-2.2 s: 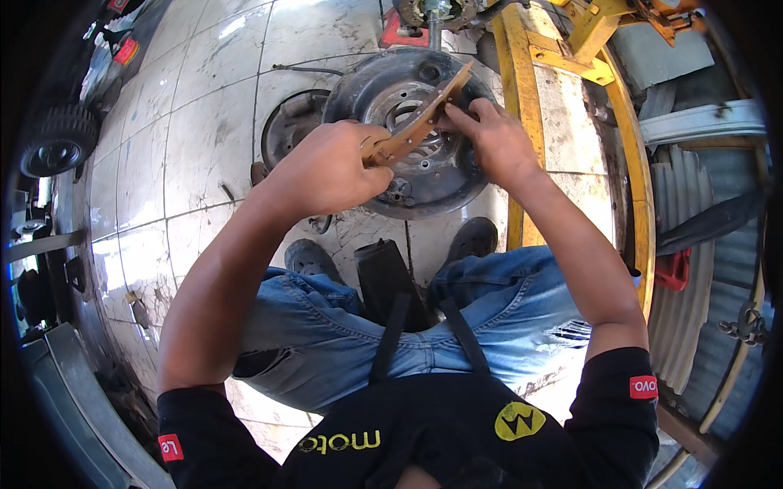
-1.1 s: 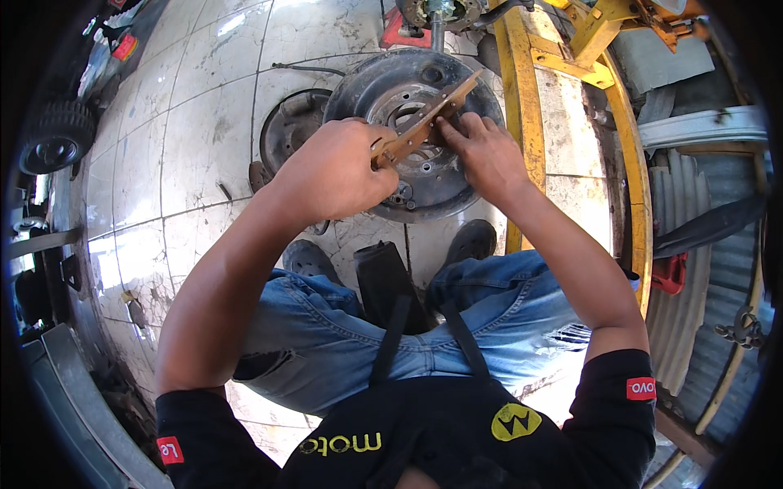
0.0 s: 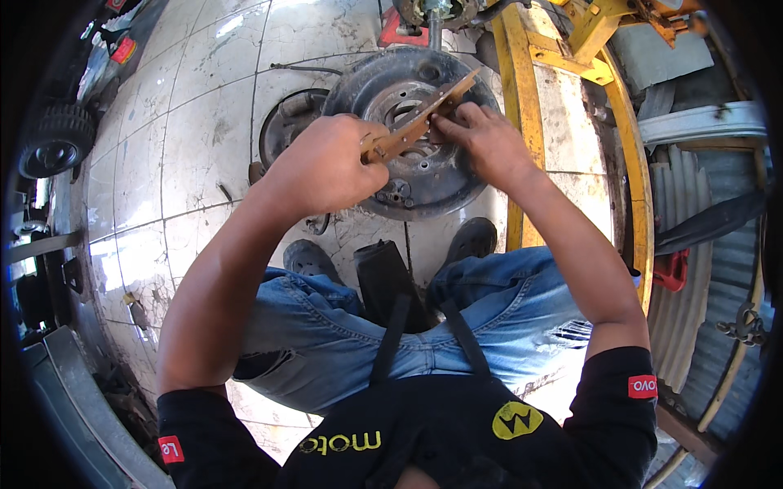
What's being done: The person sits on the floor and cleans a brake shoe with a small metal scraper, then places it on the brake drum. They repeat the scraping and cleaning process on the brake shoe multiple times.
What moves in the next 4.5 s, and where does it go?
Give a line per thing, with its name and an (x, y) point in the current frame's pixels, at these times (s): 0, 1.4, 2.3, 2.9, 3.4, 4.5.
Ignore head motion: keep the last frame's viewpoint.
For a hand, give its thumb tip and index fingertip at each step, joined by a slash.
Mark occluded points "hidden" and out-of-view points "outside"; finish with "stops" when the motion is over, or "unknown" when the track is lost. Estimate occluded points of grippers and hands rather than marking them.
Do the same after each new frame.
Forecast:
small flat brown scraper: (437, 132) (444, 126) (455, 117) (449, 115) (439, 136) (402, 155)
right hand: (475, 137)/(441, 113) (476, 134)/(439, 116) (490, 122)/(456, 100) (487, 125)/(456, 97) (470, 148)/(443, 122) (434, 164)/(402, 143)

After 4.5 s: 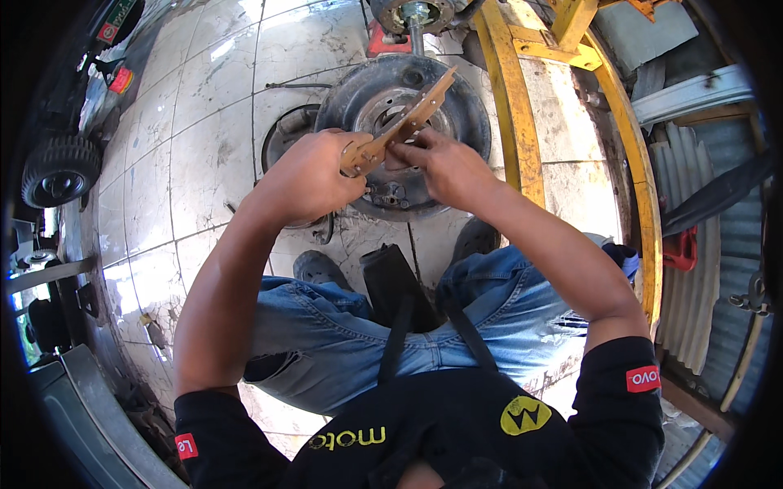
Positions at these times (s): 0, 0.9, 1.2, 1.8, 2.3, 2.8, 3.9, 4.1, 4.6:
right hand: (426, 166)/(392, 149) (421, 170)/(387, 153) (422, 170)/(388, 152) (424, 169)/(391, 146) (425, 168)/(391, 143) (422, 172)/(389, 149) (426, 172)/(396, 146) (431, 169)/(402, 142) (419, 182)/(391, 155)

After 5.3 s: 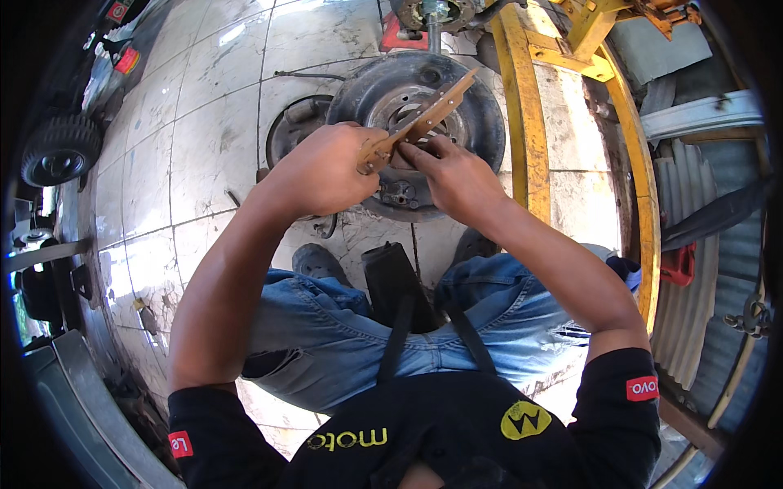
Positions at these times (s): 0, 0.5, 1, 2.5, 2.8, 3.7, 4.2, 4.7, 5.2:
small flat brown scraper: (401, 159) (406, 160) (404, 161) (405, 155) (410, 148) (394, 169) (397, 163) (400, 163) (378, 177)
left hand: (370, 178)/(386, 149) (367, 179)/(385, 147) (365, 180)/(385, 149) (363, 177)/(382, 149) (367, 172)/(379, 153) (362, 178)/(381, 152) (364, 178)/(381, 145) (380, 132)/(377, 133) (378, 125)/(372, 145)
right hand: (437, 172)/(407, 143) (441, 167)/(406, 143) (437, 170)/(403, 148) (439, 165)/(402, 145) (440, 165)/(405, 145) (432, 176)/(396, 153) (431, 175)/(397, 152) (427, 177)/(396, 152) (408, 189)/(380, 161)

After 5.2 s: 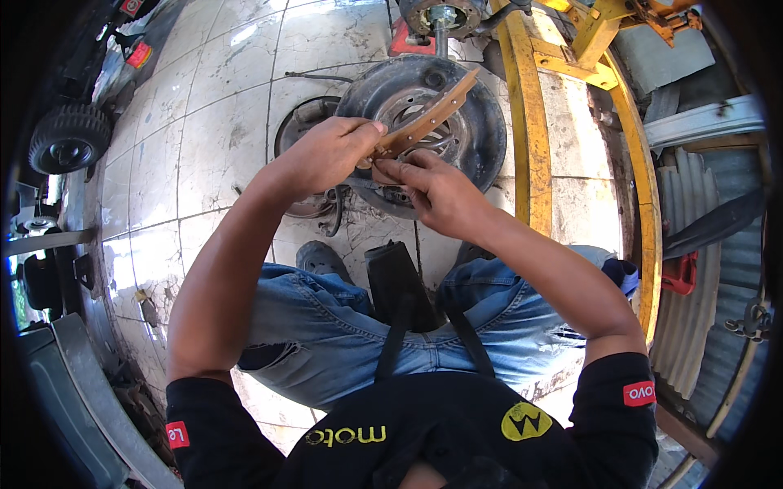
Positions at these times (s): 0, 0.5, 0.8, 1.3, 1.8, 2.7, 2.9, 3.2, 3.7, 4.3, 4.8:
left hand: (384, 123)/(378, 144) (382, 132)/(386, 135) (381, 132)/(385, 135) (378, 131)/(386, 133) (377, 127)/(379, 138) (377, 133)/(383, 138) (377, 133)/(383, 139) (378, 133)/(382, 139) (377, 133)/(381, 138) (371, 132)/(379, 136) (370, 131)/(378, 136)

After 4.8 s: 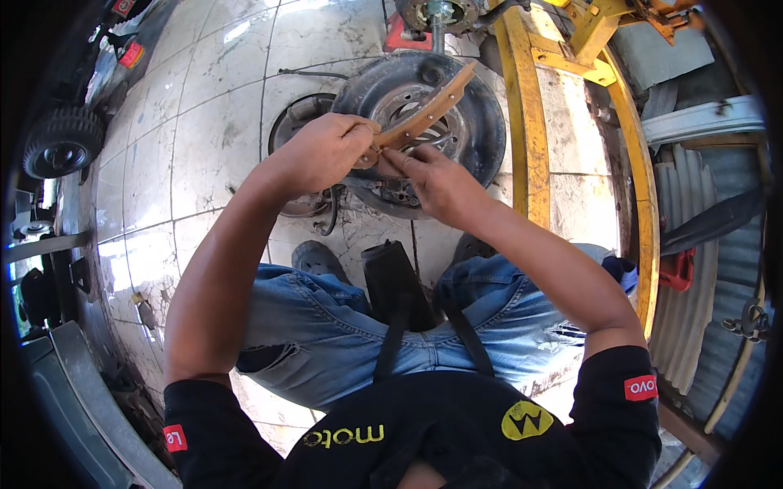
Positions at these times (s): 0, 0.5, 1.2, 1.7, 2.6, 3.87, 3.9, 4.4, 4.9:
curved rusty brake shoe: (421, 120) (422, 118) (420, 119) (424, 118) (424, 115) (424, 119) (420, 118) (417, 121) (351, 84)
small flat brown scraper: (389, 165) (391, 165) (387, 168) (392, 165) (402, 154) (398, 164) (398, 161) (421, 153) (471, 112)
left hand: (366, 130)/(373, 134) (369, 132)/(376, 136) (368, 133)/(374, 137) (368, 133)/(374, 138) (374, 135)/(375, 138) (370, 131)/(368, 142) (369, 130)/(367, 142) (371, 140)/(352, 156) (283, 114)/(280, 104)
right hand: (411, 184)/(384, 151) (410, 185)/(383, 152) (411, 190)/(381, 154) (412, 187)/(385, 154) (430, 167)/(399, 138) (432, 178)/(404, 142) (433, 175)/(406, 139) (458, 166)/(427, 139) (498, 131)/(474, 95)

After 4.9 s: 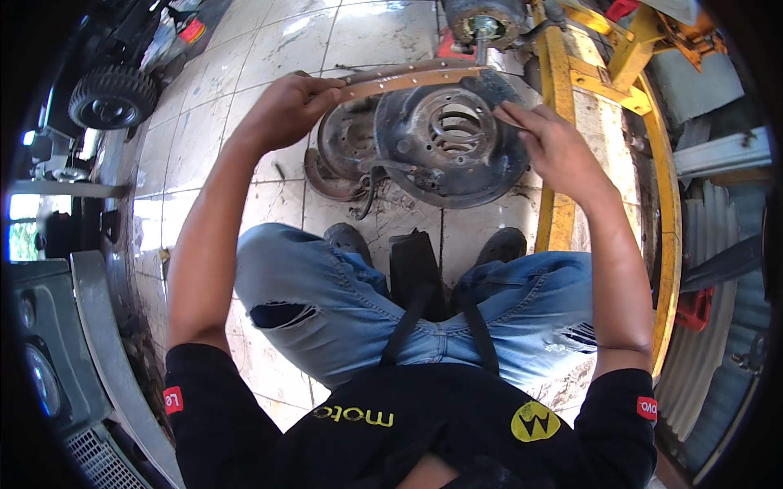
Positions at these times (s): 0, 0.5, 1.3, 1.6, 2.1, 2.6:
curved rusty brake shoe: (401, 79) (329, 130) (348, 160) (334, 134) (333, 138) (325, 138)
small flat brown scraper: (504, 115) (508, 119) (482, 116) (482, 115) (481, 114) (491, 104)
left hand: (339, 96)/(337, 89) (306, 168)/(302, 157) (327, 184)/(312, 173) (319, 170)/(301, 164) (317, 168)/(299, 161) (305, 170)/(295, 184)
right hand: (527, 134)/(507, 100) (527, 137)/(508, 110) (504, 130)/(484, 107) (502, 130)/(482, 107) (502, 129)/(481, 105) (511, 118)/(492, 92)

